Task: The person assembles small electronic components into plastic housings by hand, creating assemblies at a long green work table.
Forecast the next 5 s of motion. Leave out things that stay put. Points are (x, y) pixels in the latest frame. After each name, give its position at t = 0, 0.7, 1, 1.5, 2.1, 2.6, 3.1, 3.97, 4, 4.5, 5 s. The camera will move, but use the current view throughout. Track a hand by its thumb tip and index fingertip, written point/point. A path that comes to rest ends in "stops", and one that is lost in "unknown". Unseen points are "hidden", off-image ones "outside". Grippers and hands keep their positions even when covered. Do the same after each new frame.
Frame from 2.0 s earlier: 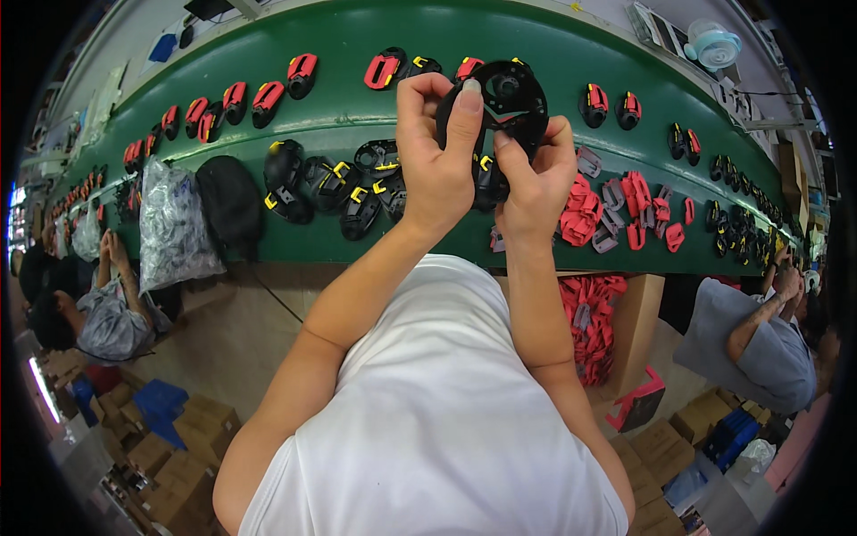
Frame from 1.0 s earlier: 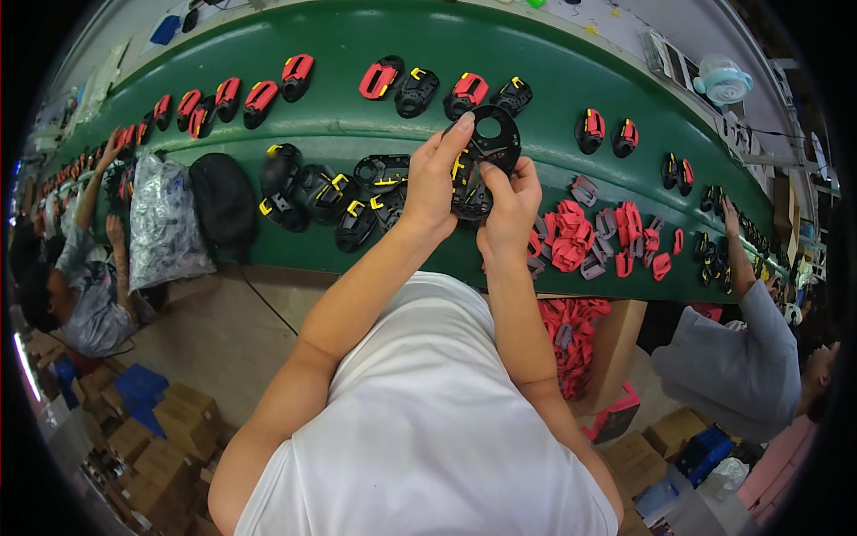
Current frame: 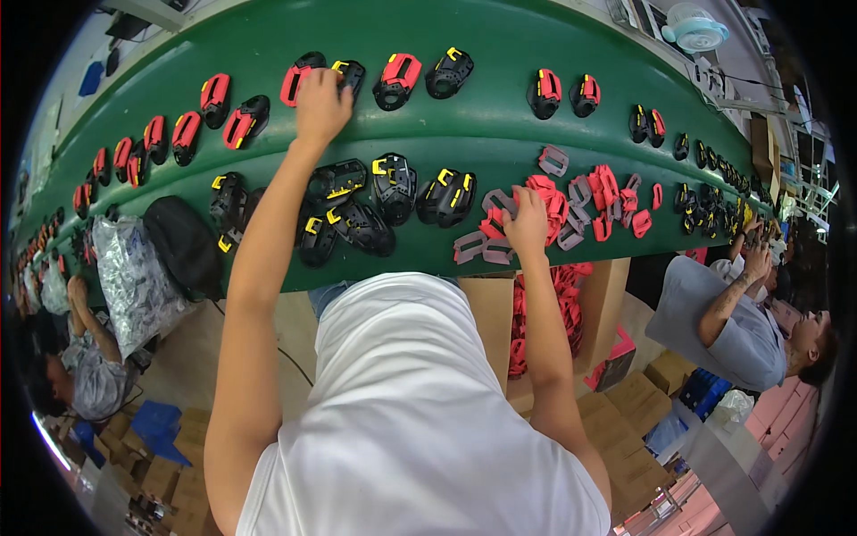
red plastic cover: (526, 204) (462, 273) (467, 333) (420, 337) (439, 351) (445, 353) (459, 366) (435, 333) (431, 329) (358, 172) (331, 129)
left hand: (348, 85)/(340, 75) (454, 236)/(461, 244) (468, 300)/(464, 312) (422, 318)/(418, 329) (430, 340)/(431, 340) (441, 338)/(443, 336) (451, 353)/(454, 349) (424, 316)/(427, 317) (419, 309)/(423, 312) (349, 177)/(353, 180) (284, 77)/(277, 78)
right hand: (509, 210)/(518, 189) (524, 264)/(525, 251) (481, 307)/(480, 313) (430, 324)/(434, 328) (461, 343)/(446, 338) (463, 345)/(455, 342) (485, 356)/(467, 349) (458, 307)/(441, 315) (457, 303)/(439, 312) (377, 161)/(368, 186) (354, 96)/(345, 117)

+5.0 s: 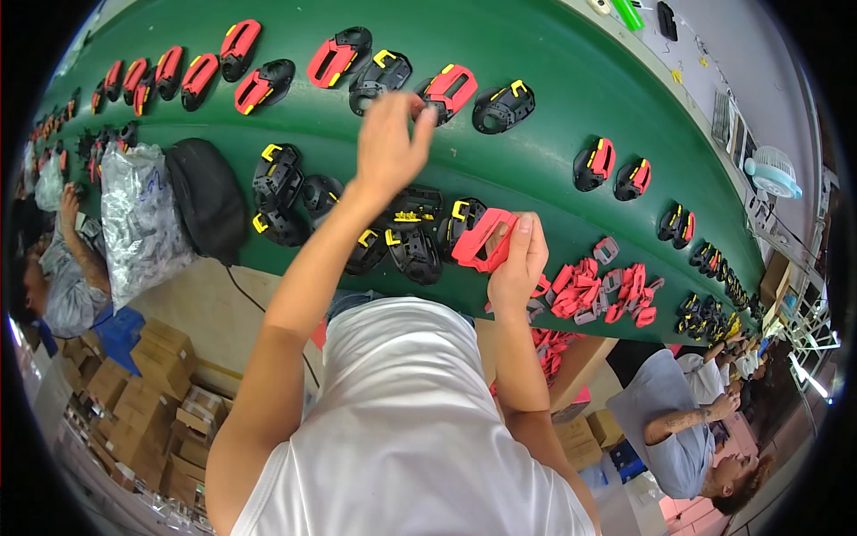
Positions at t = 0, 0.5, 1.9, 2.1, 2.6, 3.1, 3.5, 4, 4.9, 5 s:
black housing with yellow clips: (380, 80) (390, 95) (511, 385) (518, 408) (542, 435) (539, 468) (545, 503) (416, 397) (415, 530) (415, 530)
red plastic cover: (485, 240) (527, 428) (540, 496) (547, 506) hidden hidden hidden hidden (409, 532) (409, 532)
red plastic cover: hidden hidden hidden hidden hidden hidden hidden hidden (540, 416) (540, 440)
left hand: (435, 113)/(420, 103) (411, 160)/(369, 127) (537, 497)/(541, 481) (540, 511)/(553, 490) (538, 505)/(548, 486) (531, 510)/(535, 493) (532, 517)/(539, 506) (438, 277)/(389, 272) (547, 423)/(549, 403) (549, 438)/(546, 424)
right hand: (528, 219)/(505, 232) (542, 405)/(542, 393) (539, 498)/(546, 482) (538, 503)/(554, 496) (551, 510)/(579, 482) (543, 492)/(551, 479) (548, 493)/(553, 487) (554, 400)/(573, 382) (538, 414)/(549, 399) (541, 441)/(555, 427)

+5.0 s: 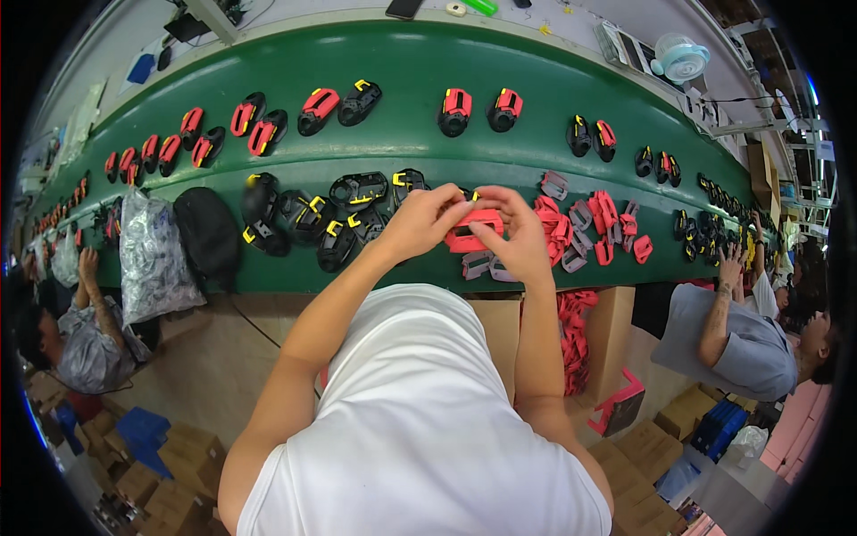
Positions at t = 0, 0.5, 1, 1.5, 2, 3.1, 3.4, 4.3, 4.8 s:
black housing with yellow clips: (359, 102) (359, 102) (359, 102) (359, 102) (359, 102) (359, 102) (359, 102) (359, 102) (272, 98)
red plastic cover: (474, 230) (463, 248) (462, 262) (449, 241) (453, 263) (454, 281) (454, 270) (398, 186) (379, 169)
left hand: (475, 215)/(469, 209) (461, 222)/(456, 232) (464, 237)/(463, 248) (461, 224)/(460, 244) (457, 230)/(449, 259) (454, 260)/(449, 276) (448, 251)/(444, 274) (336, 89)/(309, 74) (340, 105)/(346, 110)
right hand: (471, 225)/(475, 202) (472, 225)/(469, 237) (482, 238)/(470, 260) (473, 228)/(472, 247) (470, 240)/(470, 261) (479, 259)/(463, 279) (477, 250)/(462, 271) (409, 183)/(412, 181) (399, 155)/(400, 143)

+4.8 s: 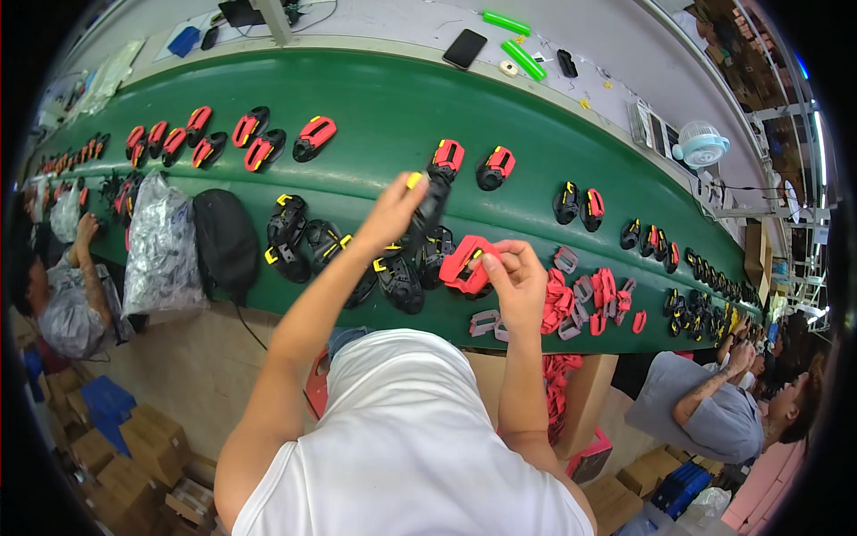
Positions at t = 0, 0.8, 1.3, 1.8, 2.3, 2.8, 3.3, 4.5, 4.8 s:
black housing with yellow clips: (427, 208) (533, 403) (550, 422) (533, 457) (558, 446) (585, 432) (573, 411) (594, 390) (591, 387)
red plastic cover: (469, 264) (507, 312) (513, 335) (500, 413) (525, 359) hidden hidden hidden hidden
left hand: (432, 182)/(430, 181) (514, 327)/(507, 304) (527, 352)/(518, 331) (534, 445)/(505, 411) (536, 369)/(526, 360) (551, 338)/(556, 317) (531, 325)/(536, 314) (535, 338)/(532, 325) (535, 352)/(534, 333)
right hand: (491, 258)/(490, 244) (542, 312)/(547, 299) (545, 350)/(531, 335) (509, 434)/(525, 419) (528, 400)/(540, 363) (545, 385)/(540, 387) (554, 357)/(567, 333) (554, 356)/(576, 331) (555, 352)/(575, 341)

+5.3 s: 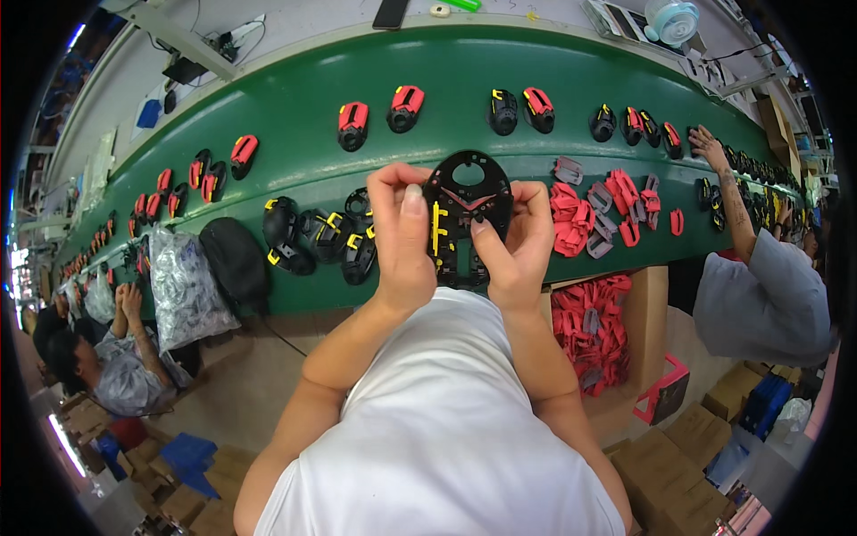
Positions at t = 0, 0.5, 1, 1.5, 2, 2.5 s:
black housing with yellow clips: (466, 218) (466, 222) (453, 226) (296, 130) (290, 137) (290, 137)
red plastic cover: hidden hidden hidden (532, 245) (519, 239) (488, 221)
left hand: (412, 190)/(423, 175) (422, 183)/(429, 183) (422, 194)/(421, 192) (310, 129)/(291, 128) (412, 172)/(409, 169) (479, 217)/(484, 222)
right hand: (478, 221)/(506, 197) (479, 226)/(510, 204) (462, 230)/(489, 210) (541, 234)/(549, 231) (506, 248)/(502, 231) (504, 216)/(496, 209)

